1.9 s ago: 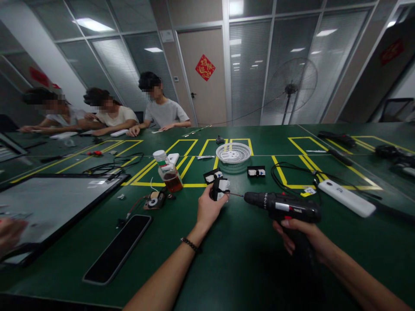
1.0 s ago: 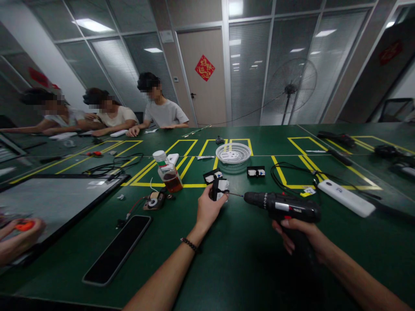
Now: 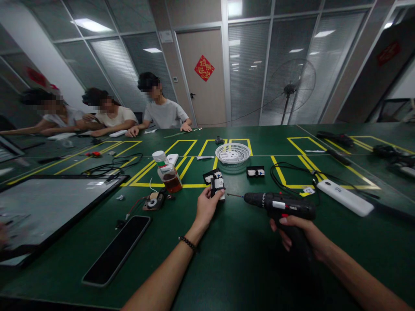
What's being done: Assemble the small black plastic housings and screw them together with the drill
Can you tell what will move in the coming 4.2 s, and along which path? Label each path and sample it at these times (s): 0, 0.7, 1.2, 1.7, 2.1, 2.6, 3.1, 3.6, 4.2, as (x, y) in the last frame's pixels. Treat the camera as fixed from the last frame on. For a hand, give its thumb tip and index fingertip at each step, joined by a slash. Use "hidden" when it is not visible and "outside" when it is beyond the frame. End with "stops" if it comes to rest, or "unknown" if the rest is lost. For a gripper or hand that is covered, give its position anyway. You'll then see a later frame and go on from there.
small black plastic housing with white insert: (218, 187) (225, 196) (219, 188) (189, 177) (189, 178) (193, 180) (195, 181) (204, 182) (210, 183)
black cordless drill: (285, 206) (283, 203) (282, 199) (286, 193) stops
left hand: (223, 191)/(220, 185) (228, 208)/(223, 184) (223, 198)/(215, 178) (187, 178)/(191, 177) (185, 178)/(190, 176) (192, 181)/(195, 180) (194, 181)/(197, 180) (204, 183)/(206, 182) (211, 186)/(213, 186)
right hand: (282, 219)/(274, 229) (282, 209)/(273, 213) (284, 203)/(279, 204) (294, 198)/(302, 207) (264, 191)/(259, 189) (220, 189)/(208, 188) (224, 190)/(217, 191) (229, 208)/(222, 203) (232, 210)/(225, 205)

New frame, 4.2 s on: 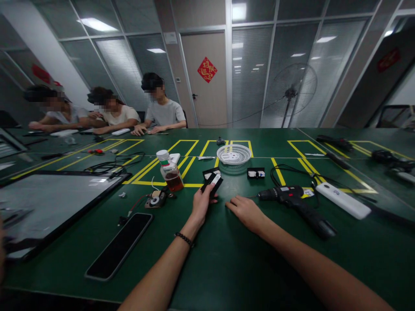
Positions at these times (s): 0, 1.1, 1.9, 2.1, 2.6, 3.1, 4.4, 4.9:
tiny black plastic clip: (227, 206) (225, 208) (225, 208) (225, 207) (226, 208) (226, 210) (217, 208) (231, 189)
left hand: (213, 185)/(215, 185) (212, 185)/(213, 186) (213, 185)/(214, 186) (212, 185)/(214, 186) (214, 185)/(214, 185) (213, 185)/(214, 186) (205, 184)/(209, 184) (218, 187)/(220, 187)
right hand: (233, 210)/(226, 205) (231, 208)/(227, 208) (232, 207)/(227, 206) (229, 209)/(226, 206) (227, 210)/(227, 209) (229, 211)/(227, 209) (213, 216)/(214, 208) (229, 194)/(231, 187)

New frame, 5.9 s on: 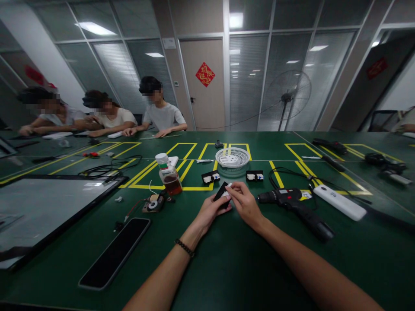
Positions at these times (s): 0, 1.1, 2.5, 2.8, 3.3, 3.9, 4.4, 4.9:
small black plastic housing with white insert: (224, 194) (221, 193) (222, 197) (222, 197) (221, 195) (208, 190) (216, 192) (220, 195)
left hand: (229, 197)/(230, 192) (227, 196)/(222, 191) (222, 194)/(227, 193) (223, 196)/(227, 196) (219, 193)/(223, 192) (206, 188)/(212, 188) (217, 192)/(218, 191) (222, 195)/(222, 192)
right hand: (234, 196)/(226, 188) (233, 196)/(226, 189) (231, 199)/(224, 193) (230, 199)/(225, 196) (233, 196)/(229, 190) (236, 209)/(230, 208) (229, 197)/(227, 199) (230, 196)/(228, 195)

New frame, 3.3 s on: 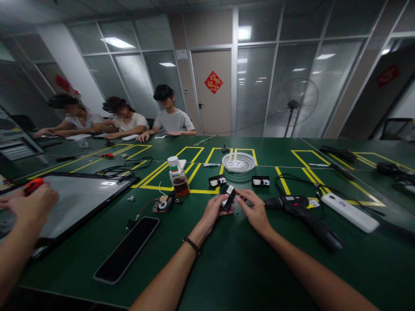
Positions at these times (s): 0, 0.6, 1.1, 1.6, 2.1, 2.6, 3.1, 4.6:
small black plastic housing with white insert: (228, 198) (216, 192) (223, 195) (227, 197) stops
left hand: (227, 195)/(230, 195) (214, 190)/(219, 191) (225, 195)/(226, 194) (229, 198)/(229, 195) (230, 198)/(229, 196) (231, 199)/(229, 196) (231, 199)/(230, 198) (228, 197)/(228, 197)
right hand: (241, 199)/(236, 193) (242, 213)/(236, 212) (236, 200)/(234, 202) (237, 199)/(235, 199) (237, 200)/(234, 199) (237, 199)/(234, 199) (236, 199)/(233, 199) (237, 200)/(236, 197)

